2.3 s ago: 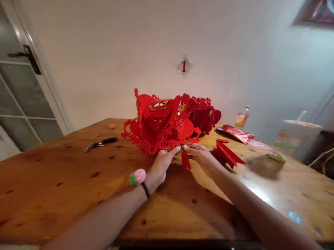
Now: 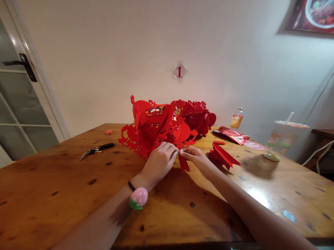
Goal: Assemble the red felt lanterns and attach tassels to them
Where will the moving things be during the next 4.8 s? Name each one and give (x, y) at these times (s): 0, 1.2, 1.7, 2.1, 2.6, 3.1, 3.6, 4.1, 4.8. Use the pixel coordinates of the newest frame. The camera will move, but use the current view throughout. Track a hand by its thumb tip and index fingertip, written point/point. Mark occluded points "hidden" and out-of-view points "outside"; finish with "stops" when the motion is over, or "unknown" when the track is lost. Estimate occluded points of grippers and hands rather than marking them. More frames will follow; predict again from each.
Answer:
small red felt tassel: (183, 162) (182, 164) (179, 165) (179, 165) (180, 165) (182, 163) (232, 133) (217, 150) (218, 152)
right hand: (180, 152)/(179, 153) (178, 153)/(177, 153) (178, 153)/(178, 155) (178, 153)/(178, 154) (179, 152)/(179, 152) (183, 151)/(188, 154) (232, 123)/(230, 125) (220, 141)/(220, 141) (180, 152)/(179, 151)

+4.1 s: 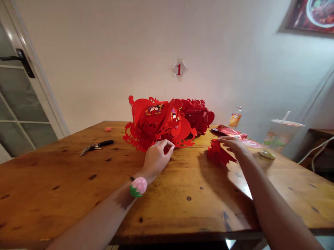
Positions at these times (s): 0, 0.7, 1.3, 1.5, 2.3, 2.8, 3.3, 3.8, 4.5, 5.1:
left hand: (172, 148)/(173, 148) (175, 148)/(176, 148) (170, 150)/(173, 148) (171, 149)/(174, 149) (172, 149)/(175, 147) (174, 149)/(174, 149) (175, 150)/(176, 149) (173, 150)/(175, 149) (175, 154)/(173, 154) (178, 154)/(181, 151)
right hand: (218, 139)/(218, 139) (178, 149)/(177, 149) (178, 147)/(178, 149) (178, 149)/(177, 150) (180, 150)/(179, 151) (180, 148)/(182, 150) (180, 152)/(181, 152) (179, 152)/(181, 151) (181, 150)/(183, 149) (179, 150)/(178, 150)

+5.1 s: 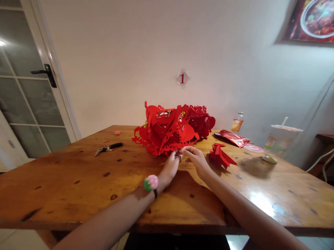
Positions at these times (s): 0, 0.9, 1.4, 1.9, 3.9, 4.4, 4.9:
left hand: (182, 156)/(185, 153) (180, 152)/(180, 153) (180, 152)/(179, 152) (179, 154)/(177, 156) (183, 153)/(185, 156) stops
right hand: (183, 151)/(182, 151) (181, 153)/(181, 155) (180, 154)/(180, 154) (179, 155)/(179, 155) (249, 143)/(249, 146) (251, 157)/(251, 156) (249, 157)/(251, 159)

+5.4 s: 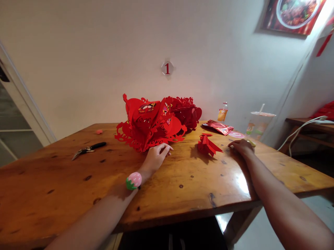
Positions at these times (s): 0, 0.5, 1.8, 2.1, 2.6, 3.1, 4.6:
red felt lantern with cartoon couple and gold decorations: (150, 124) (150, 123) (150, 123) (150, 123) (149, 123) (148, 123) (136, 124)
left hand: (170, 147)/(173, 150) (170, 147)/(173, 151) (171, 148)/(173, 152) (171, 148)/(173, 152) (156, 136)/(147, 122) (129, 126)/(131, 126) (128, 134)/(134, 132)

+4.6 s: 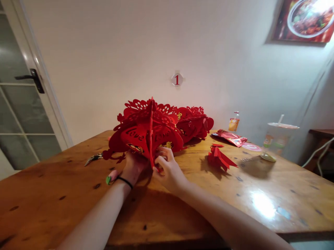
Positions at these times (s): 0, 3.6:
red felt lantern with cartoon couple and gold decorations: (147, 133) (141, 141)
right hand: (157, 169)/(154, 168) (165, 179)/(160, 172)

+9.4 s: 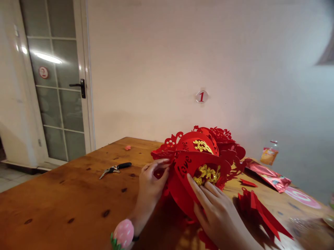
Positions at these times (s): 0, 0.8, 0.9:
red felt lantern with cartoon couple and gold decorations: (193, 170) (198, 176) (198, 176)
left hand: (169, 168)/(168, 162) (171, 172)/(166, 169) (171, 171)/(166, 169)
right hand: (199, 199)/(188, 174) (199, 208)/(195, 181) (200, 207)/(196, 179)

